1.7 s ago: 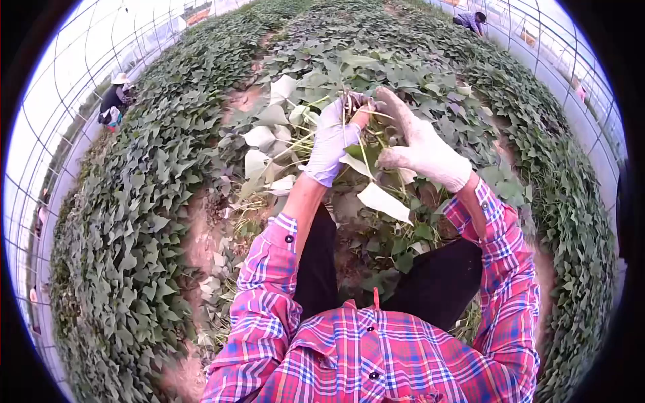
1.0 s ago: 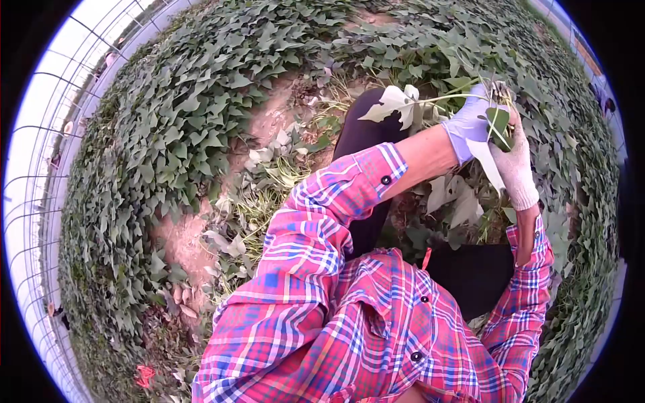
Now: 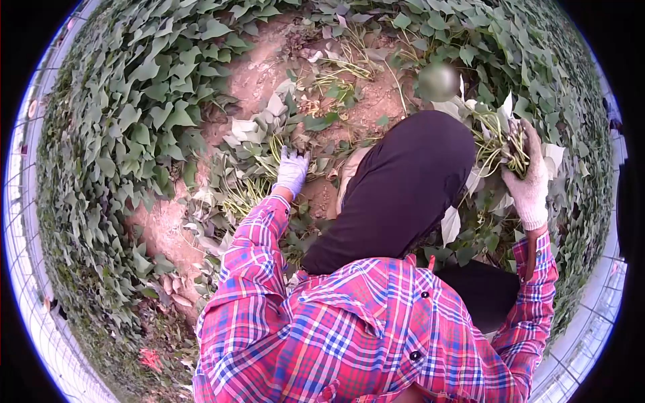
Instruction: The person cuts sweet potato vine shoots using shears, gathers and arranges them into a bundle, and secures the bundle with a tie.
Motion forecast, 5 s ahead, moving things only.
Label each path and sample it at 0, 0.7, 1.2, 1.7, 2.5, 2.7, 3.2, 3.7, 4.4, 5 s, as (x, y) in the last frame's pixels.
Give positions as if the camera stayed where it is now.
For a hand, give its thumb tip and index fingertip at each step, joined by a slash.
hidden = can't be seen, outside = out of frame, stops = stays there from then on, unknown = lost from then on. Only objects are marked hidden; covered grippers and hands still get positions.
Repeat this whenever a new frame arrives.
bundle of sweet potato vine shoots: (499, 146) (426, 53) (432, 66) (377, 27) (180, 214) (111, 201) (166, 64) (201, 154) (254, 227) (268, 208)
left hand: (303, 176)/(306, 156) (298, 178)/(298, 179) (300, 167)/(302, 163) (309, 85)/(301, 86) (208, 258)/(226, 224) (146, 261)/(154, 224) (152, 108)/(200, 111) (197, 149)/(215, 162) (266, 204)/(269, 197) (273, 186)/(276, 183)
right hand: (509, 166)/(525, 122) (441, 64)/(434, 33) (450, 70)/(443, 40) (434, 37)/outside (113, 216)/(120, 207) (69, 201)/(89, 214) (140, 66)/(147, 131) (188, 189)/(205, 210) (251, 269)/(252, 271) (261, 222)/(261, 233)

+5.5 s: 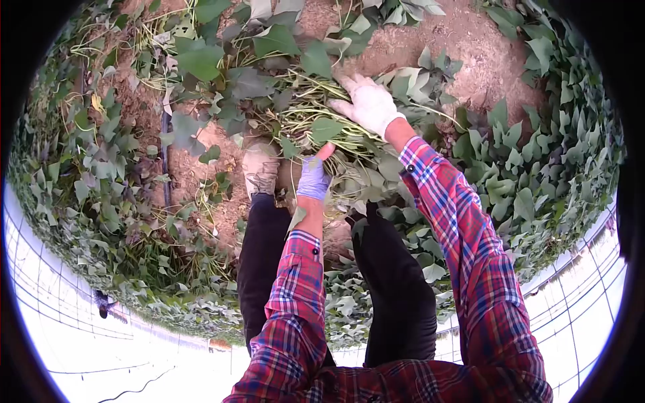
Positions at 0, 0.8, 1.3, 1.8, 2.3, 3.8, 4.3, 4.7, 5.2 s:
bundle of sweet potato vine shoots: (331, 123) (423, 57) outside (341, 21) (348, 36) hidden hidden hidden hidden
left hand: (331, 145)/(331, 137) (442, 97)/(417, 76) (333, 17)/(345, 24) (329, 66)/(331, 67) (340, 61)/(340, 63) unknown
right hand: (336, 100)/(341, 72) (438, 7)/outside outside outside outside/(375, 1) unknown

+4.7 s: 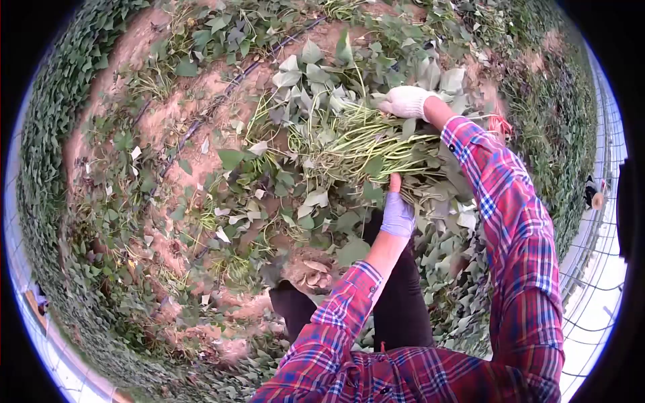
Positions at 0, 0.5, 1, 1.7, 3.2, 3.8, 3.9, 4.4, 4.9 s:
bundle of sweet potato vine shoots: (378, 149) (329, 134) (334, 126) (334, 113) (323, 116) (333, 101) (335, 100) (324, 111) (331, 122)
left hand: (391, 175)/(404, 166) (340, 149)/(353, 136) (325, 139)/(340, 134) (318, 131)/(329, 127) (328, 133)/(338, 140) (353, 145)/(330, 102) (353, 144)/(330, 101) (327, 146)/(317, 107) (320, 129)/(311, 101)
right hand: (377, 109)/(389, 112) (305, 115)/(307, 112) (343, 130)/(319, 112) (381, 154)/(379, 146) (349, 133)/(327, 111) (352, 135)/(340, 119) (352, 135)/(340, 114) (389, 145)/(381, 141) (378, 180)/(376, 182)

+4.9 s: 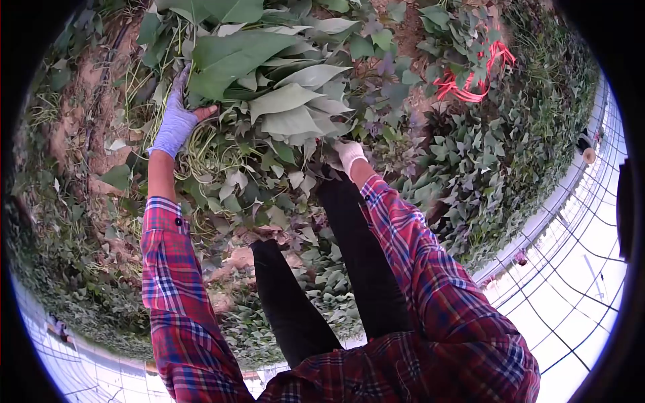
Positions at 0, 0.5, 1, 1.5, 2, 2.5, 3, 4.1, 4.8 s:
bundle of sweet potato vine shoots: (232, 91) (234, 101) (225, 95) (209, 91) (218, 82) (223, 91) (218, 96) (200, 124) (189, 127)
red plastic tie: hidden hidden (335, 100) (204, 99) (216, 94) (248, 110) (263, 143) (282, 173) (239, 147)
left hand: (215, 110)/(194, 70) (214, 109)/(195, 70) (232, 111)/(199, 67) (230, 116)/(206, 74) (253, 110)/(225, 87) (238, 104)/(228, 73) (259, 137)/(244, 95) (279, 167)/(260, 143) (229, 139)/(244, 134)
right hand: (332, 142)/(331, 142) (337, 136)/(336, 131) (327, 118)/(322, 116) (214, 108)/(217, 107) (226, 101)/(232, 96) (309, 47)/(304, 45) (302, 109)/(302, 95) (224, 149)/(218, 141) (124, 97)/(127, 87)

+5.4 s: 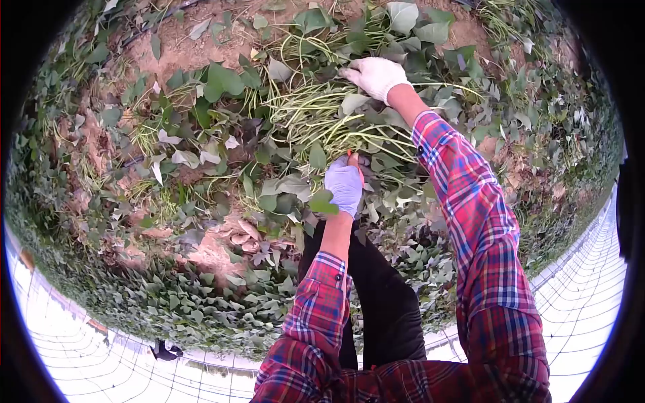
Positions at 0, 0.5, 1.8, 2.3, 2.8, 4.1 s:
bundle of sweet potato vine shoots: (348, 123) (339, 125) (352, 154) stops
red plastic tie: (357, 167) (354, 170) (349, 202) (348, 207) (351, 204) (357, 209)
left hand: (352, 155)/(357, 166) (349, 158)/(353, 173) (347, 203)/(346, 198) (344, 205)/(342, 201) (350, 202)/(347, 197) (354, 209)/(356, 204)
right hand: (342, 71)/(353, 71) (334, 43)/(328, 35) (353, 97)/(356, 92) (356, 93)/(367, 94) (372, 63)/(370, 60) (390, 68)/(387, 80)

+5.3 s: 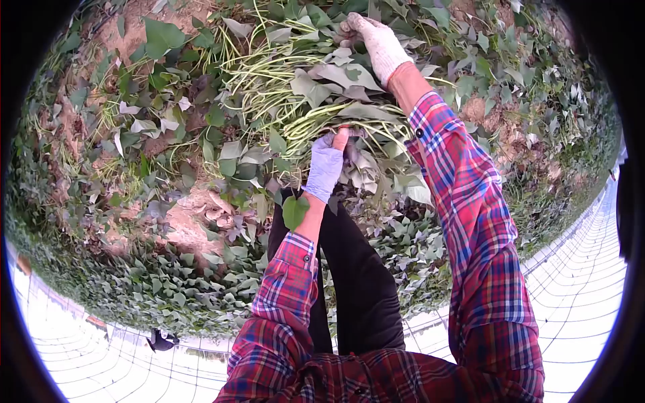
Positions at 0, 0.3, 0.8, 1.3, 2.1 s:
bundle of sweet potato vine shoots: (317, 93) (312, 85) (317, 96) (337, 104) (329, 182)
red plastic tie: (346, 131) (320, 110) (363, 144) (368, 121) (324, 149)
left hand: (347, 129)/(356, 142) (322, 106)/(338, 117) (365, 151)/(366, 155) (377, 128)/(387, 138) (351, 177)/(370, 191)
right hand: (350, 14)/(342, 27) (333, 29)/(329, 35) (318, 43)/(323, 42) (366, 42)/(357, 44) (311, 120)/(311, 119)

